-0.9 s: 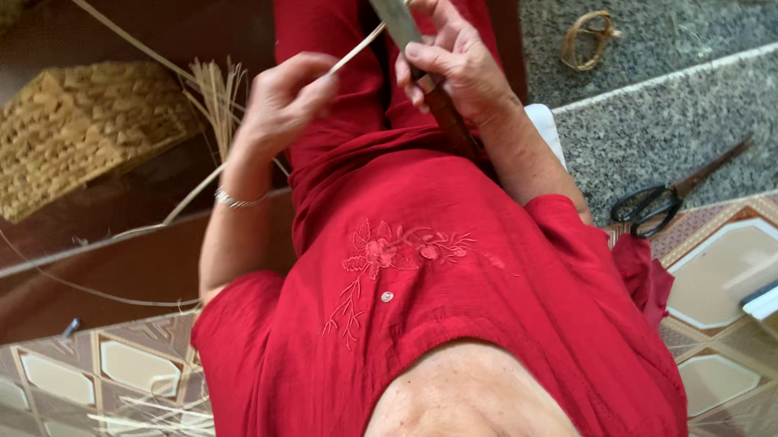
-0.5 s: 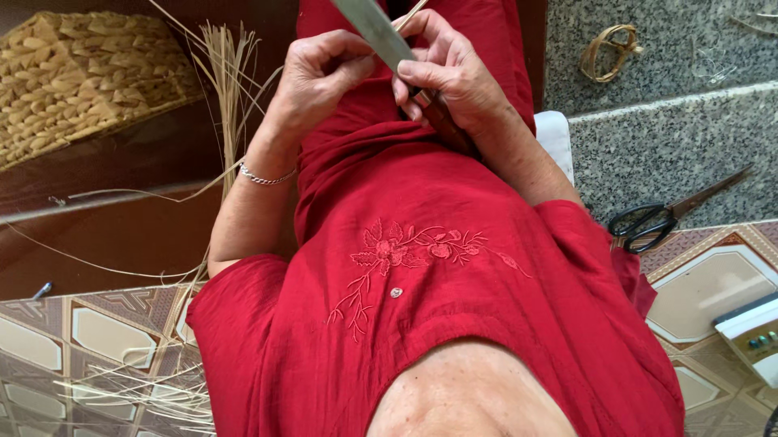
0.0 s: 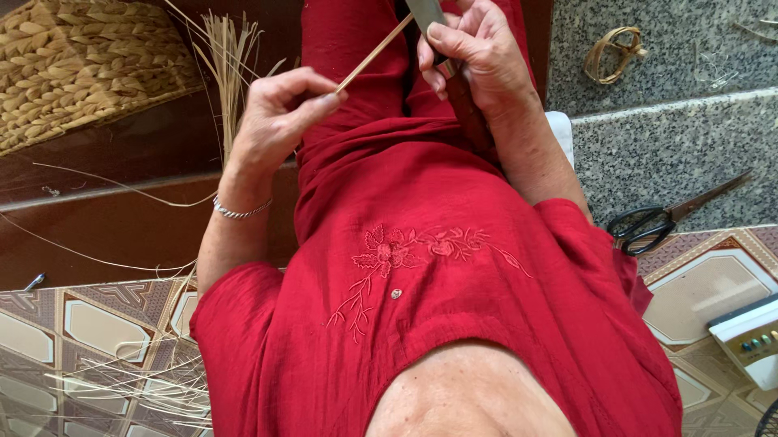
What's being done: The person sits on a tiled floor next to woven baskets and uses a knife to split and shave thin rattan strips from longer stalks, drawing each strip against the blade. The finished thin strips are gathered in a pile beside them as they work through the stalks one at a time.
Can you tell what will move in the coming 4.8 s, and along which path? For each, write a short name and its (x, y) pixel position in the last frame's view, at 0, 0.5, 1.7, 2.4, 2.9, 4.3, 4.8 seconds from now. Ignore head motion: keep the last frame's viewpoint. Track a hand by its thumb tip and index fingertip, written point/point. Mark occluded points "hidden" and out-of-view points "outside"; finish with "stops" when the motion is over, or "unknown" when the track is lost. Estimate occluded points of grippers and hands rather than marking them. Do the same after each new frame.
knife with wooden handle: (446, 63) (465, 46) (487, 21) (413, 69) (439, 51) (509, 15) (550, 18)
long flat rattan strip: (345, 83) (295, 123) (250, 110) (366, 34) (349, 64) (292, 97) (284, 96)
left hand: (334, 100)/(340, 93) (277, 148)/(282, 140) (192, 172)/(180, 145) (364, 41)/(362, 37) (342, 75)/(338, 74) (245, 143)/(247, 136) (221, 148)/(223, 140)
right hand: (433, 27)/(434, 47) (451, 5)/(455, 37) outside (394, 35)/(395, 3) (425, 15)/(447, 39) outside unknown

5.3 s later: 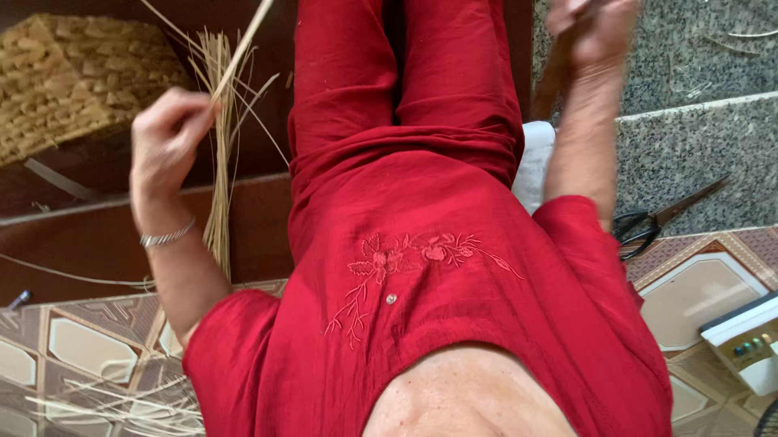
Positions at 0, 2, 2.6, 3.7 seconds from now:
knife with wooden handle: (569, 34) (517, 122) (398, 94) (466, 61)
long flat rattan strip: (229, 75) hidden (358, 55) (320, 112)
right hand: outside/(553, 4) (546, 62)/outside (389, 62)/(380, 37) (466, 25)/(468, 55)

